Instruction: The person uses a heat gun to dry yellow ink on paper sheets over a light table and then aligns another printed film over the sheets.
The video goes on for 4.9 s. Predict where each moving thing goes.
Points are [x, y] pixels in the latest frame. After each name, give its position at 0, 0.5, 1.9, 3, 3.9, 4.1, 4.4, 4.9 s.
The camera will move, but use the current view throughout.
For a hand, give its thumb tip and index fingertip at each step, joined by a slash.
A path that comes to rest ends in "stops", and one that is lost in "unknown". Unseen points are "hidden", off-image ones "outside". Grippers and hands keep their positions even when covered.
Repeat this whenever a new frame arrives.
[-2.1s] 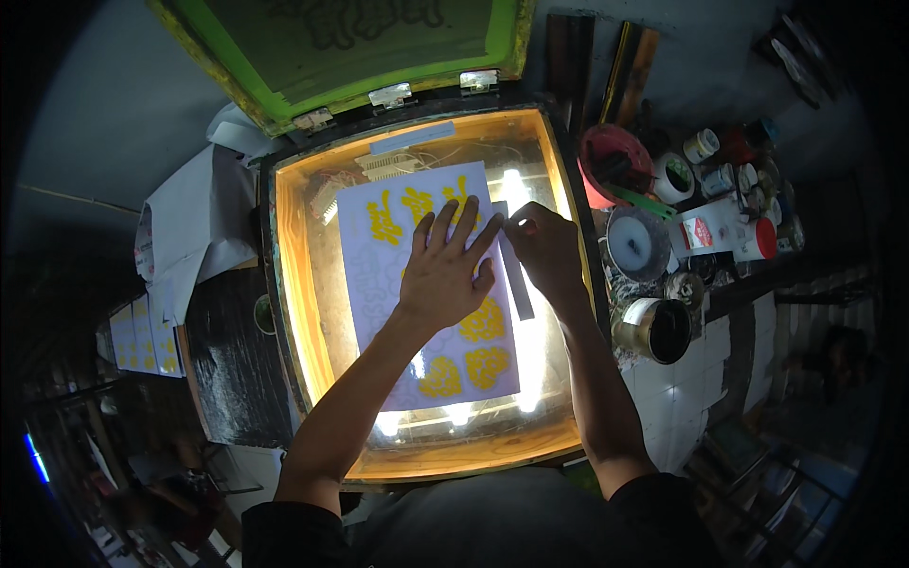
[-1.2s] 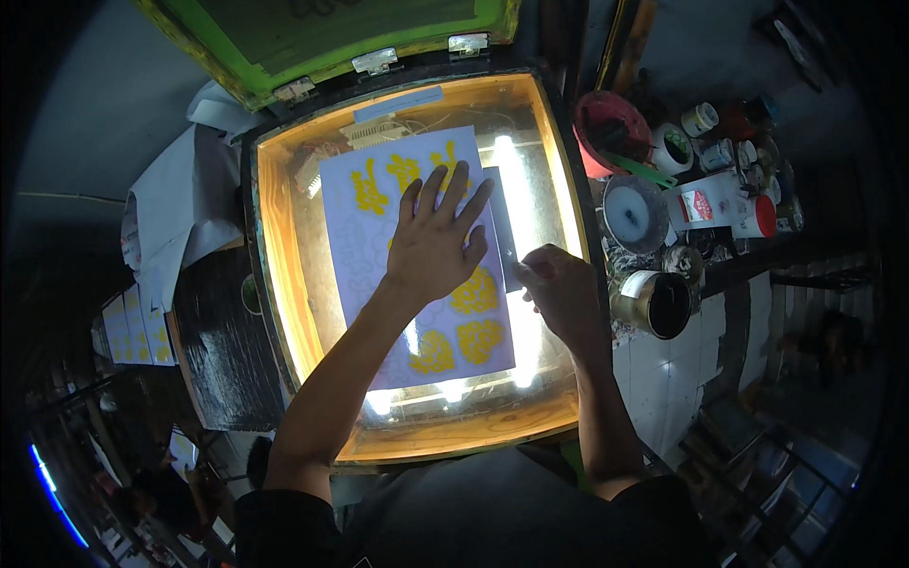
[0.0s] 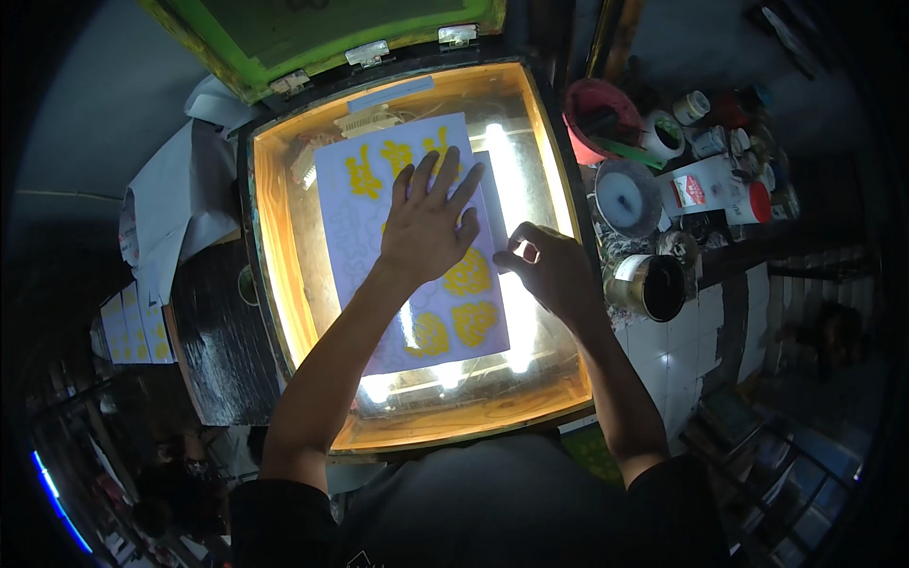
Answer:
right hand: [499, 260]/[514, 250] [512, 275]/[514, 261] [497, 219]/[506, 209] [493, 180]/[483, 164] [505, 253]/[510, 191] [500, 250]/[509, 191] [497, 251]/[508, 196] [477, 249]/[474, 207]

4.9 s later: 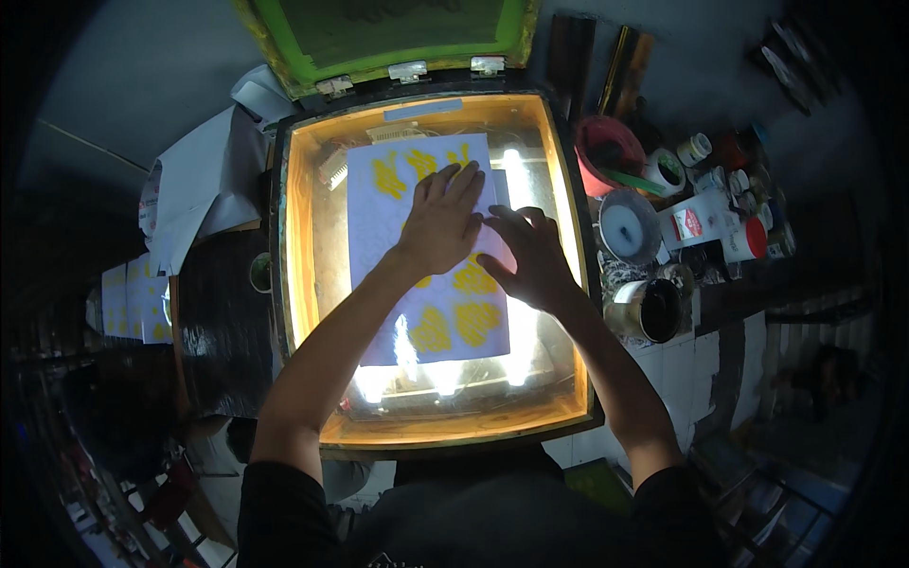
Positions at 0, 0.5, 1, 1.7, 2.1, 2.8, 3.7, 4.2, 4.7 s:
paper sheet with yellow printed designs: [429, 248] [429, 244] [428, 242] [430, 247] [429, 248] [424, 237] [486, 266] [428, 259] [417, 240]
left hand: [476, 218]/[479, 177] [404, 188]/[405, 148] [410, 217]/[415, 164] [412, 225]/[418, 165] [412, 227]/[417, 166] [374, 180]/[367, 148] [449, 355]/[493, 304] [371, 228]/[371, 193] [474, 261]/[474, 198]
right hand: [487, 260]/[488, 220] [491, 272]/[496, 232] [499, 285]/[503, 245] [486, 323]/[506, 254] [490, 329]/[510, 258] [475, 294]/[492, 227] [496, 258]/[518, 204] [497, 260]/[517, 202] [510, 248]/[520, 201]

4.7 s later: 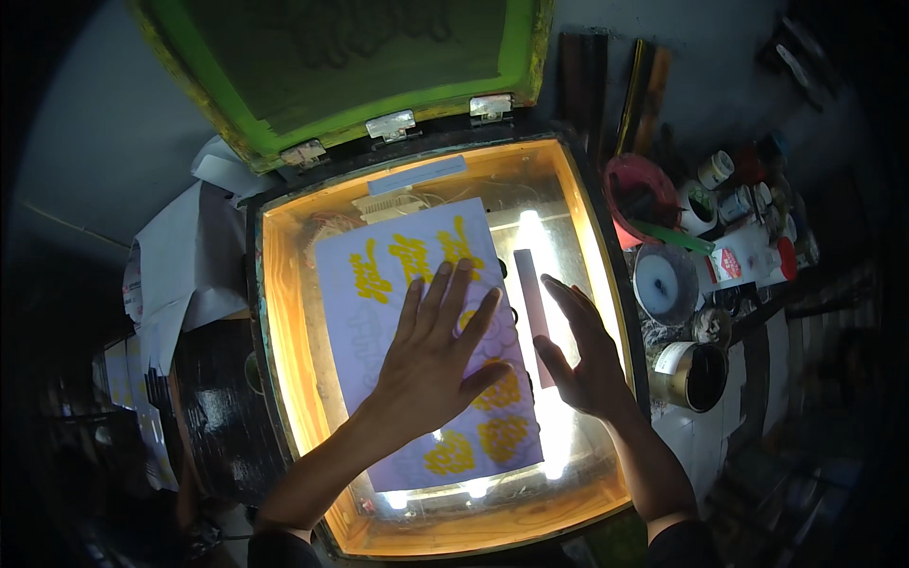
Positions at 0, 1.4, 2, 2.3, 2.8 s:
paper sheet with yellow printed designs: [426, 349] [438, 339] [434, 328] [433, 329] [440, 321]
left hand: [499, 365]/[492, 290] [390, 303]/[381, 241] [423, 322]/[416, 244] [424, 330]/[417, 249] [422, 321]/[414, 241]
right hand: [539, 342]/[548, 283] [506, 383]/[510, 313] [515, 400]/[522, 332] [517, 412]/[524, 342] [536, 379]/[533, 340]

